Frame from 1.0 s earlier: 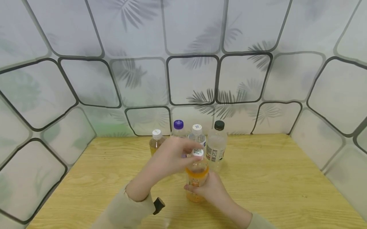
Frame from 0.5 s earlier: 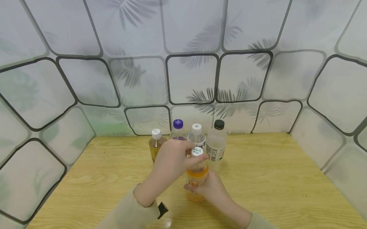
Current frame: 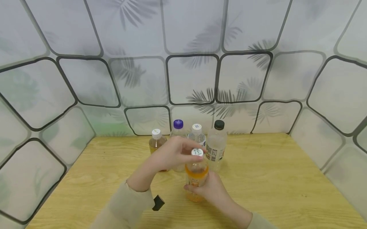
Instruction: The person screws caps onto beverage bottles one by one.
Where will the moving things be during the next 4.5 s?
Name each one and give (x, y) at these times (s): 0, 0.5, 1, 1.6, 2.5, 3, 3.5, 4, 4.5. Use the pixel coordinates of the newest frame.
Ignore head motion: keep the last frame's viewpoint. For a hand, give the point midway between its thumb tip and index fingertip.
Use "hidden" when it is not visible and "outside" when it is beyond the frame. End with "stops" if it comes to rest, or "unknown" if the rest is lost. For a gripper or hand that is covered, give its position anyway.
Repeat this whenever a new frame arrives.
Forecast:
orange drink bottle: (197, 178) (197, 178) (196, 178) (197, 178) (196, 178) (196, 178) (197, 178) (202, 176) (210, 175)
white bottle cap with green print: (197, 153) (197, 153) (197, 153) (197, 153) (197, 153) (197, 153) (197, 153) (205, 151) (213, 148)
left hand: (204, 156) (205, 156) (202, 156) (195, 163) (190, 174) (194, 181) (196, 181) (201, 180) (208, 182)
right hand: (188, 179) (188, 179) (187, 179) (187, 179) (188, 182) (190, 182) (192, 182) (198, 182) (207, 183)

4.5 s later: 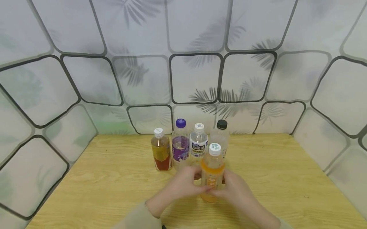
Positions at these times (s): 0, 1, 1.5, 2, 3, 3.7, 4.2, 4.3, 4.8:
orange drink bottle: (212, 175) (234, 167) (239, 161) (240, 154) (238, 150) stops
white bottle cap with green print: (215, 148) (241, 142) (247, 137) (248, 131) (244, 128) stops
left hand: (210, 181) (227, 171) (229, 169) (231, 166) (232, 169) stops
right hand: (209, 183) (230, 176) (233, 169) (236, 163) (235, 158) (234, 157) stops

